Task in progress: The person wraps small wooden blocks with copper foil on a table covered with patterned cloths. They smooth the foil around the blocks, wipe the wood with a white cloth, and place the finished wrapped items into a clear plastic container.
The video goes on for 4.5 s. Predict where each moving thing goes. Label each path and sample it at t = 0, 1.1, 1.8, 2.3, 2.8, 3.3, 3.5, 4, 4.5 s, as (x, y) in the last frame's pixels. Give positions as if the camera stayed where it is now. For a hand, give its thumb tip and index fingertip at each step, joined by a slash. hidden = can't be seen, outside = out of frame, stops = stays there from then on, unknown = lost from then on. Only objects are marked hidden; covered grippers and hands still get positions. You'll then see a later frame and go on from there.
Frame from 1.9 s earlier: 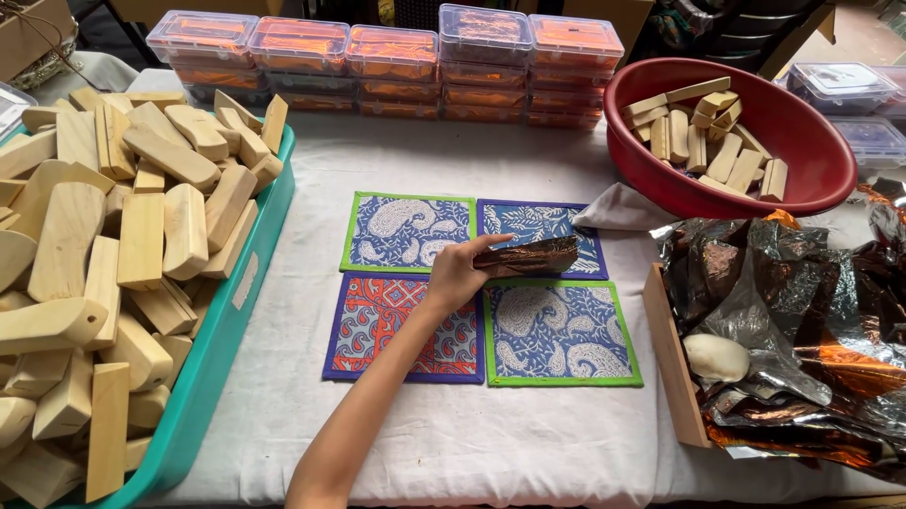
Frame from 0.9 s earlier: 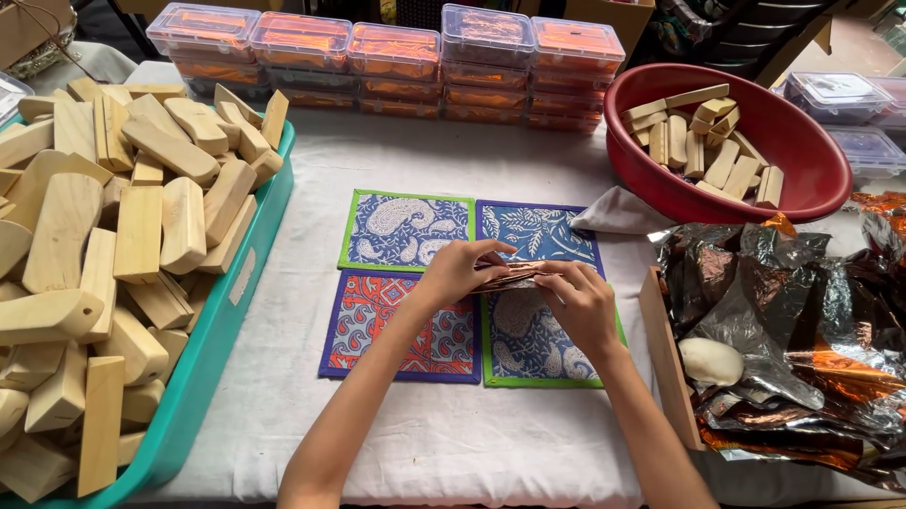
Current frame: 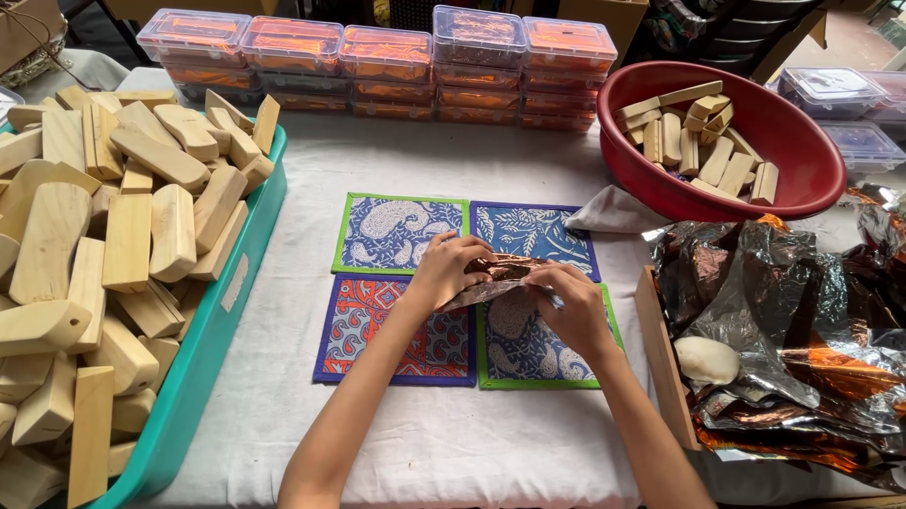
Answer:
copper foil roll: (498, 276) (497, 258) (512, 269) (513, 274) (503, 282) (494, 284) (495, 283) (491, 276) (423, 201)
left hand: (491, 280)/(492, 259) (482, 260)/(482, 233) (502, 277)/(501, 264) (499, 283)/(491, 262) (498, 301)/(489, 269) (485, 314)/(484, 274) (488, 311)/(481, 277) (473, 294)/(472, 266) (424, 225)/(397, 210)
right hand: (529, 289)/(530, 280) (527, 233)/(534, 232) (522, 243)/(527, 240) (518, 260)/(532, 224) (501, 289)/(503, 255) (504, 308)/(505, 266) (508, 308)/(507, 267) (506, 299)/(510, 254) (503, 267)/(525, 215)

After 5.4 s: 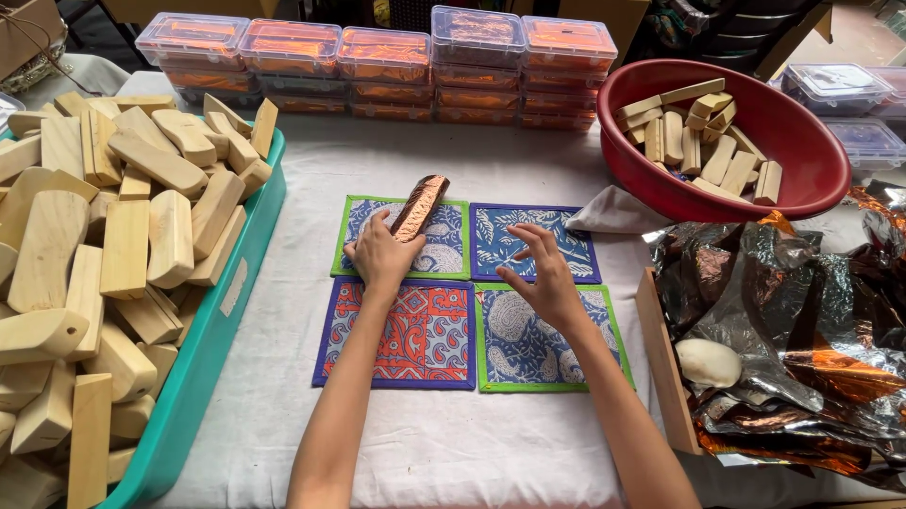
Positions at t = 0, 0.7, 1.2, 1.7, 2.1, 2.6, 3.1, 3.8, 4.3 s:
copper foil roll: (419, 209) (414, 210) (400, 206) (379, 222) stops
white wiping cloth: (613, 212) (613, 212) (613, 212) (613, 212) (516, 269) (513, 300) (508, 282) (510, 258) (513, 259)
left hand: (422, 242)/(386, 214) (409, 242)/(376, 213) (414, 235)/(365, 207) (475, 249)/(470, 227) (505, 288)/(502, 267) (499, 318)/(513, 302) (489, 321)/(505, 299) (488, 305)/(505, 282) (492, 303)/(508, 283)
right hand: (496, 273)/(511, 229) (498, 275)/(510, 230) (502, 275)/(513, 231) (538, 241)/(571, 218) (525, 261)/(518, 260) (661, 177)/(675, 145) (660, 193)/(671, 168) (658, 170)/(673, 159) (620, 168)/(627, 151)

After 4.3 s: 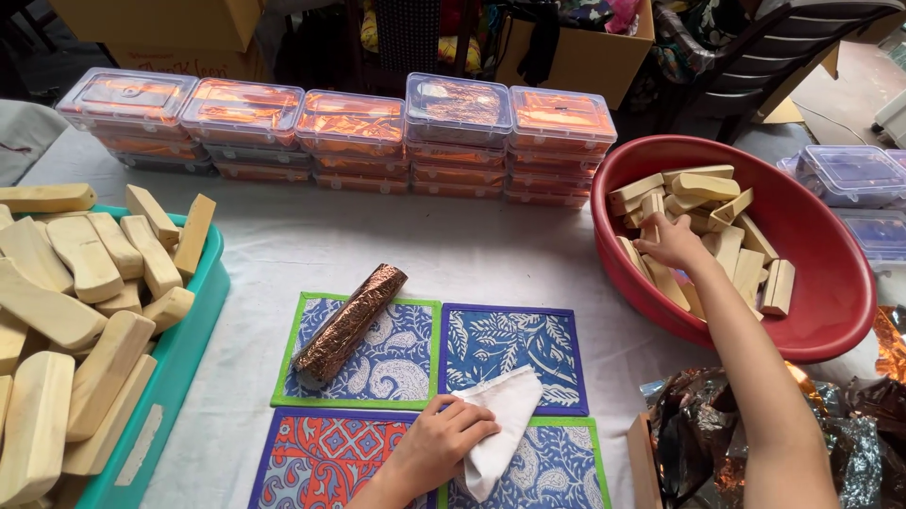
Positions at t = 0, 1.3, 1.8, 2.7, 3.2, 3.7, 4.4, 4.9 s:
white wiping cloth: (500, 423) (482, 406) (483, 447) (468, 505) (364, 460) (428, 458) (439, 458) (459, 448)
small wooden block: hidden hidden hidden (528, 293) (411, 388) stops
small wooden block: hidden hidden hidden (564, 346) (477, 435) hidden hidden hidden
left hand: (476, 451)/(495, 429) (465, 418)/(482, 402) (468, 466)/(483, 449) (473, 466)/(468, 450) (382, 432)/(381, 390) (418, 459)/(411, 381) (391, 401)/(392, 378) (436, 440)/(435, 401)
right hand: (634, 244)/(642, 222) (618, 200)/(635, 180) (616, 248)/(613, 222) (532, 325)/(521, 290) (454, 419)/(445, 376) (462, 411)/(458, 377) (457, 419)/(473, 391) (518, 424)/(534, 383)

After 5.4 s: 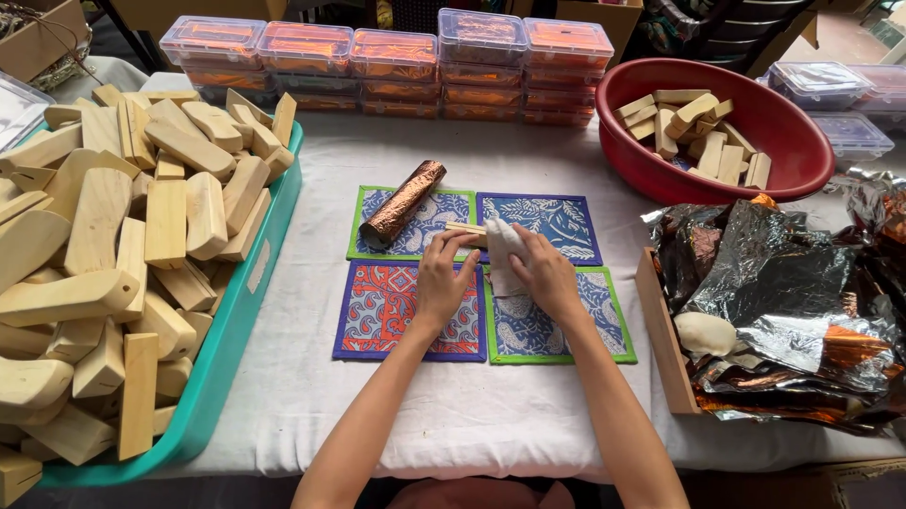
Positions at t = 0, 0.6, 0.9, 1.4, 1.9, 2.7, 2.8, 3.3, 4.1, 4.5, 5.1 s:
white wiping cloth: (505, 257) (515, 254) (498, 261) (544, 232) (506, 256) (551, 232) (542, 234) (552, 226) (554, 225) (512, 241) (549, 248)
small wooden block: (478, 243) (505, 271) (480, 231) (539, 275) (497, 225) (542, 275) (542, 280) (546, 269) (547, 267) (508, 246) (511, 230)
left hand: (478, 255)/(472, 238) (515, 294)/(496, 227) (496, 270)/(467, 213) (521, 288)/(521, 257) (508, 279)/(475, 220) (531, 295)/(530, 272) (535, 305)/(525, 262) (542, 306)/(534, 262) (541, 305)/(540, 279) (534, 292)/(495, 225) (495, 250)/(477, 236)
right hand: (511, 259)/(517, 224) (527, 231)/(515, 230) (498, 252)/(496, 230) (569, 220)/(558, 217) (518, 236)/(507, 230) (573, 217)/(551, 217) (564, 220)/(540, 219) (575, 222)/(541, 223) (575, 226)/(539, 229) (527, 229)/(506, 230) (579, 227)/(540, 218)

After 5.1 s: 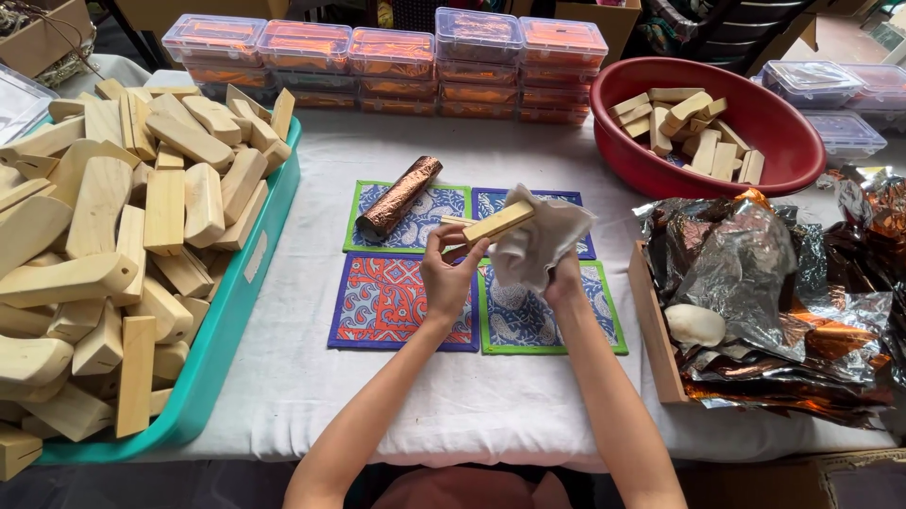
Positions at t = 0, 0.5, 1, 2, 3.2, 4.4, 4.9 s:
white wiping cloth: (538, 243) (511, 245) (515, 251) (528, 226) (538, 220) (532, 225) (545, 232)
small wooden block: (459, 225) (459, 225) (459, 225) (459, 225) (544, 246) (516, 267) (526, 255)
small wooden block: (498, 222) (512, 243) (493, 240) (528, 245) (469, 252) stops
left hand: (484, 242)/(466, 228) (512, 274)/(491, 226) (502, 266)/(492, 222) (490, 258)/(479, 217) (541, 288)/(542, 258) (525, 262)/(517, 258) (529, 270)/(499, 218)
right hand: (567, 222)/(530, 214) (532, 223)/(516, 214) (527, 224)/(516, 229) (539, 221)/(526, 224) (574, 215)/(563, 198) (554, 213)/(542, 201) (561, 215)/(529, 217)

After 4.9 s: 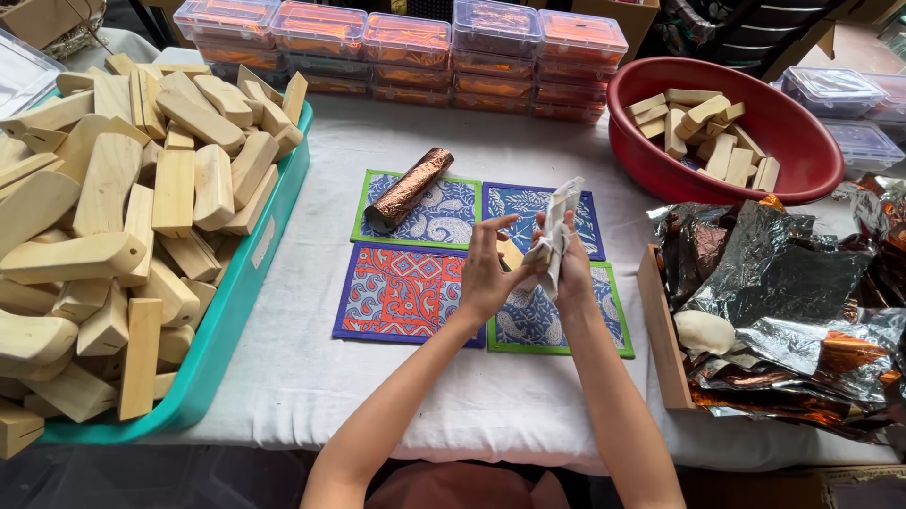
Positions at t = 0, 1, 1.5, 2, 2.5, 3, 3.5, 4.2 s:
white wiping cloth: (558, 230) (588, 239) (526, 238) (578, 225) (519, 241) (574, 222) (575, 228) (542, 226)
small wooden block: (544, 254) (569, 270) (514, 214) (556, 257) (505, 221) (538, 250) (549, 264) (525, 223)
left hand: (541, 269)/(513, 215) (561, 287)/(562, 257) (523, 264)/(486, 196) (537, 264)/(544, 238) (528, 273)/(487, 197) (535, 268)/(529, 223) (551, 295)/(552, 253) (536, 285)/(496, 197)
right hand: (575, 214)/(543, 214) (622, 227)/(584, 230) (531, 224)/(515, 217) (589, 220)/(578, 220) (530, 226)/(513, 224) (587, 215)/(571, 215) (590, 221)/(563, 222) (552, 218)/(533, 219)

